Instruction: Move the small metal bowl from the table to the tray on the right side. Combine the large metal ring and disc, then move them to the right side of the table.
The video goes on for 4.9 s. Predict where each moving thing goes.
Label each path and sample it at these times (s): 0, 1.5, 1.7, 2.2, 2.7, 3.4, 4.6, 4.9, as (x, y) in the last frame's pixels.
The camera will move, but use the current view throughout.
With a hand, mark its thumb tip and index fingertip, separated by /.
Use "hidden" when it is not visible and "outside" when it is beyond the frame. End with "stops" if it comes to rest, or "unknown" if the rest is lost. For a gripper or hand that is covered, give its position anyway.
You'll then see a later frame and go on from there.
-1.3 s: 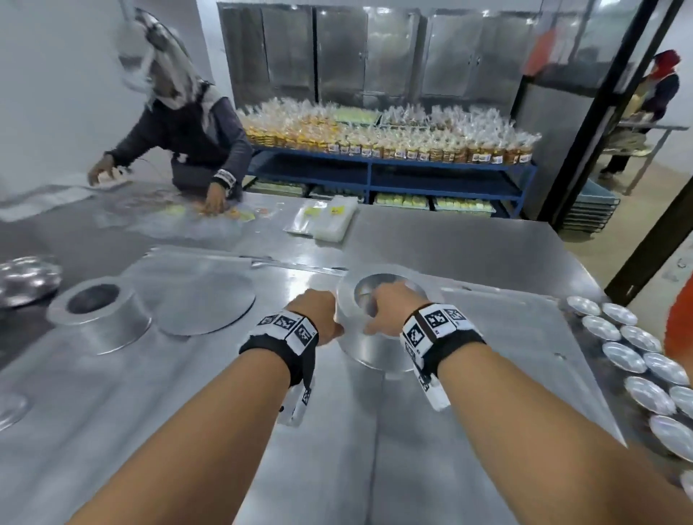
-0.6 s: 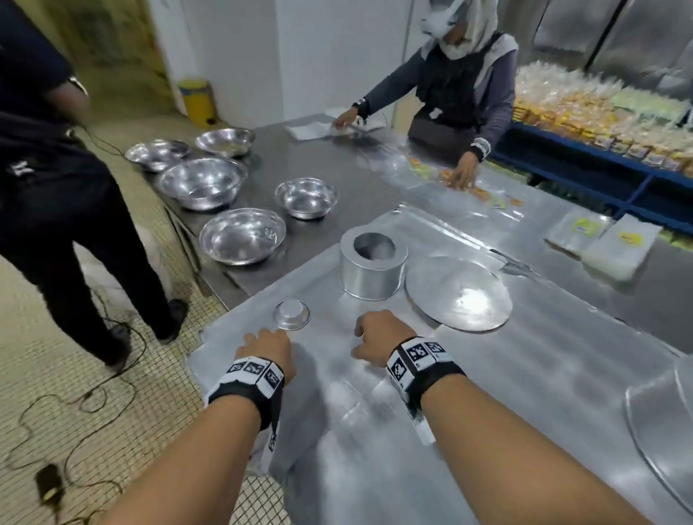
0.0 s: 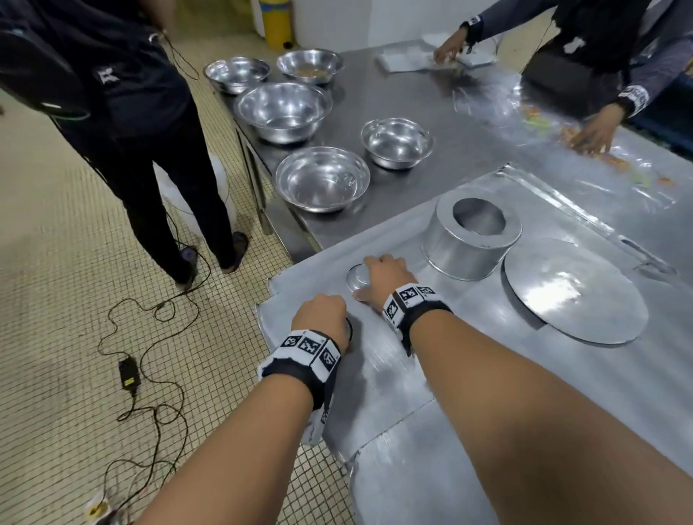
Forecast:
small metal bowl: (348, 330) outside outside outside hidden outside outside outside
small metal bowl: (361, 278) outside outside outside hidden hidden outside outside
left hand: (339, 332)/(331, 322) outside outside outside unknown
right hand: (354, 292)/(369, 264) outside outside unknown

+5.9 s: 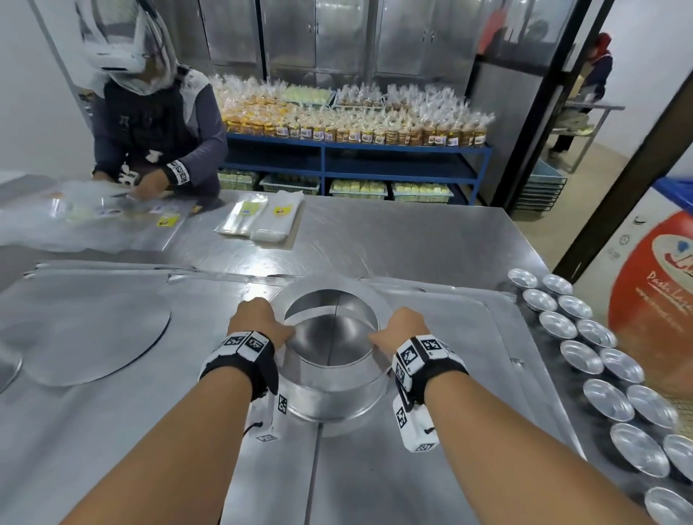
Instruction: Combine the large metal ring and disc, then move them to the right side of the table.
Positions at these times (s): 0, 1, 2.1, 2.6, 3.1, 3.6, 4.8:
large metal ring: (330, 346) (339, 402) outside outside outside outside outside
large metal disc: (95, 338) (95, 338) (95, 338) (95, 338) (95, 338) (95, 338) (123, 339)
left hand: (290, 334)/(272, 330) (183, 494)/(216, 485) outside outside outside (36, 442)/(44, 421) unknown
right hand: (373, 339)/(389, 338) outside outside outside outside (175, 458)/(196, 450) (127, 344)/(159, 332)

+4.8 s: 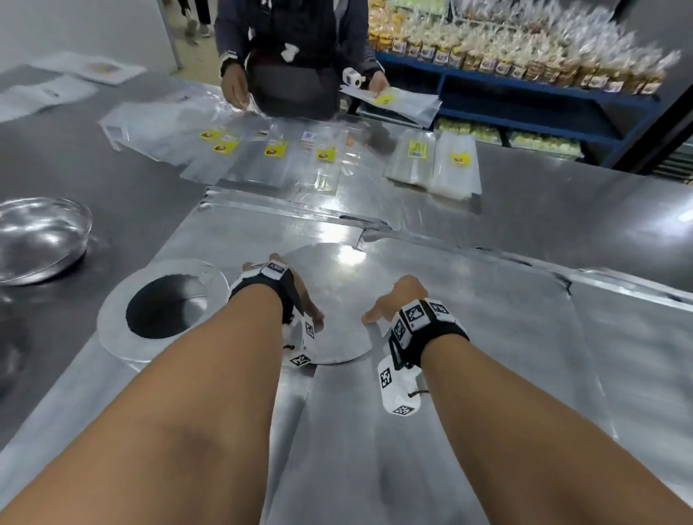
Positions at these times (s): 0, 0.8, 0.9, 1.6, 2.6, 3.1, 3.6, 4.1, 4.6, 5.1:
large metal ring: outside outside outside outside outside outside outside outside (640, 409) outside
large metal disc: (334, 303) (532, 299) (605, 325) outside outside outside outside outside outside outside
right hand: (364, 318)/(391, 308) (590, 297)/(622, 296) (675, 328)/outside outside outside outside outside outside outside outside

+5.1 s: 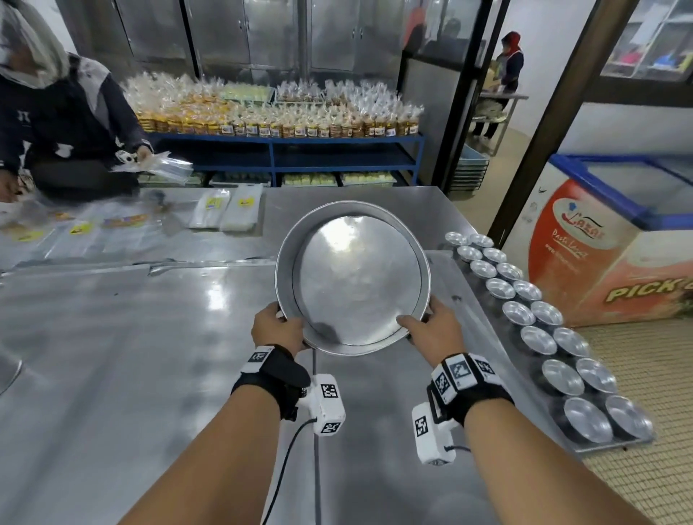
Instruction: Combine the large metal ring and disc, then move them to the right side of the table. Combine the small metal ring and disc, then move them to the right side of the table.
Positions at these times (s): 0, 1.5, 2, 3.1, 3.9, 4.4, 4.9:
large metal ring: (353, 278) (398, 219) stops
large metal disc: (356, 280) (402, 217) stops
small metal ring: (7, 370) (7, 370) (7, 370) (7, 370) outside (109, 319) (253, 344)
left hand: (297, 327)/(302, 312) (388, 226)/(386, 235) (399, 228)/(398, 230) outside outside outside/(31, 332) (208, 344)/(209, 344)
right hand: (398, 320)/(405, 295) (424, 219)/(429, 228) (415, 227)/(424, 228) (74, 293)/(82, 291) outside (120, 281)/(146, 310) (304, 360)/(288, 351)

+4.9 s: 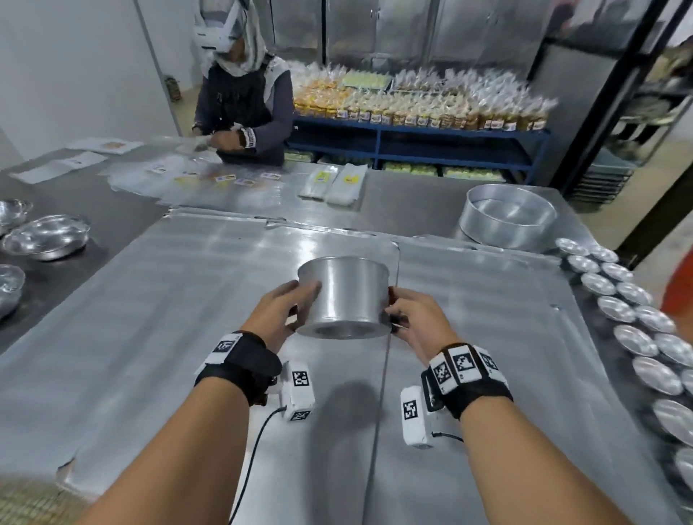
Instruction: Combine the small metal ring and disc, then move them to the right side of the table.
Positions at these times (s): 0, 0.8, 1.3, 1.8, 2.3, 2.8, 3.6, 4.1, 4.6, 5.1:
small metal ring: (343, 297) (432, 412) (448, 425) (447, 424) (446, 423) (443, 420) (447, 422) (468, 336) (461, 209) (445, 203)
small metal disc: hidden outside outside outside (555, 524) (550, 386) (463, 442) (494, 350) (470, 203) (446, 202)
left hand: (316, 277)/(312, 283) (387, 384)/(392, 363) (408, 399)/(407, 372) (407, 400)/(412, 375) (409, 402)/(410, 374) (402, 395)/(405, 372) (404, 404)/(409, 389) (422, 345)/(424, 323) (432, 224)/(430, 206) (429, 213)/(426, 204)
right hand: (390, 315)/(377, 304) (479, 413)/(483, 422) (501, 432)/(499, 441) outside/(503, 476) (533, 464)/(535, 453) (570, 354)/(575, 350) (497, 409)/(498, 391) (502, 363)/(512, 340) (479, 235)/(487, 209) (458, 218)/(458, 207)

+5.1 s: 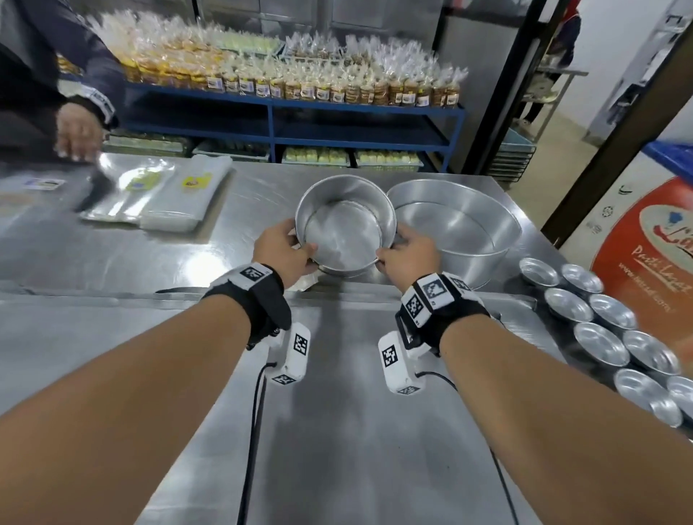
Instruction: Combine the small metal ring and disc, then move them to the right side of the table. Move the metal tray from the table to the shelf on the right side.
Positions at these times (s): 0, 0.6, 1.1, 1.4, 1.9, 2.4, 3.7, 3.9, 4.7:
small metal ring: (345, 224) (344, 236) stops
flat metal tray: (108, 379) (108, 379) (108, 379) (108, 379) hidden outside hidden outside outside
left hand: (318, 247)/(313, 229) (316, 229)/(316, 249) (269, 365)/(265, 337) outside unknown
right hand: (371, 252)/(369, 232) (364, 235)/(370, 248) (337, 362)/(345, 364) outside outside unknown

